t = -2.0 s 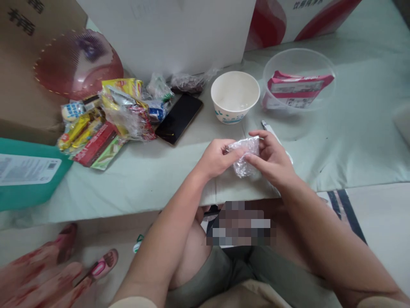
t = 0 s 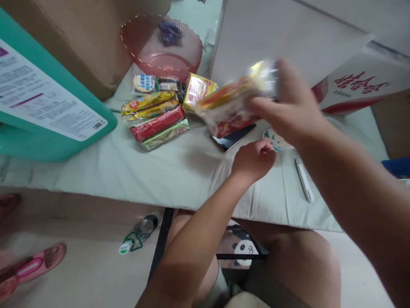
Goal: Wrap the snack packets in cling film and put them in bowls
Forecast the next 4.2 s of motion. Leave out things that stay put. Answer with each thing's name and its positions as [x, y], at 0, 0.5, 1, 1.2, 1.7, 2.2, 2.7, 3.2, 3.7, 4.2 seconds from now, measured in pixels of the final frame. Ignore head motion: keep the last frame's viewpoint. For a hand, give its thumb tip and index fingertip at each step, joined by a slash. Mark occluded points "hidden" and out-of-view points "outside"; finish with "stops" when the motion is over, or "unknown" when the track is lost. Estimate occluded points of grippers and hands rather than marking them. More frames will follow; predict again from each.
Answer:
film-wrapped bundle of red and gold snack packets: [234, 101] [291, 175] [284, 171] [284, 172] [279, 169] [276, 173] [273, 174] [274, 179] [281, 169] [282, 171]
white utility knife: [304, 180] [304, 180] [310, 179] [323, 181] [301, 205] [316, 178] [325, 181] [325, 181] [325, 181] hidden
left hand: [270, 153]/[269, 159] [297, 160]/[290, 158] [284, 166]/[280, 152] [283, 166]/[281, 153] [277, 162]/[275, 150] [271, 165]/[272, 159] [263, 148]/[265, 153] [266, 154]/[266, 157] [269, 162]/[274, 152] [275, 136]/[272, 144]
right hand: [243, 105]/[248, 85] [293, 188]/[283, 182] [312, 188]/[306, 188] [330, 194]/[316, 200] [311, 223]/[296, 219] [309, 185]/[310, 174] [301, 190]/[297, 192] [302, 198]/[292, 197] [309, 192]/[309, 182] [325, 172]/[309, 165]

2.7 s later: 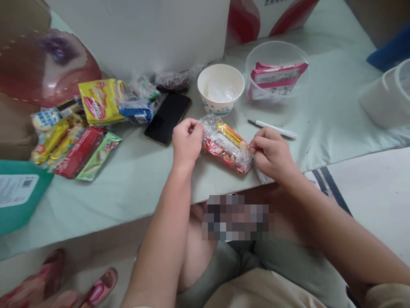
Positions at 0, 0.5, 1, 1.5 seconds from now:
film-wrapped bundle of red and gold snack packets: [225, 145] [229, 150] [230, 137] [225, 140]
left hand: [199, 125]/[202, 130] [206, 130]/[206, 134] [213, 136]/[211, 123] [198, 107]/[202, 117]
right hand: [257, 149]/[252, 154] [258, 159]/[250, 161] [261, 149]/[260, 138] [251, 125]/[238, 123]

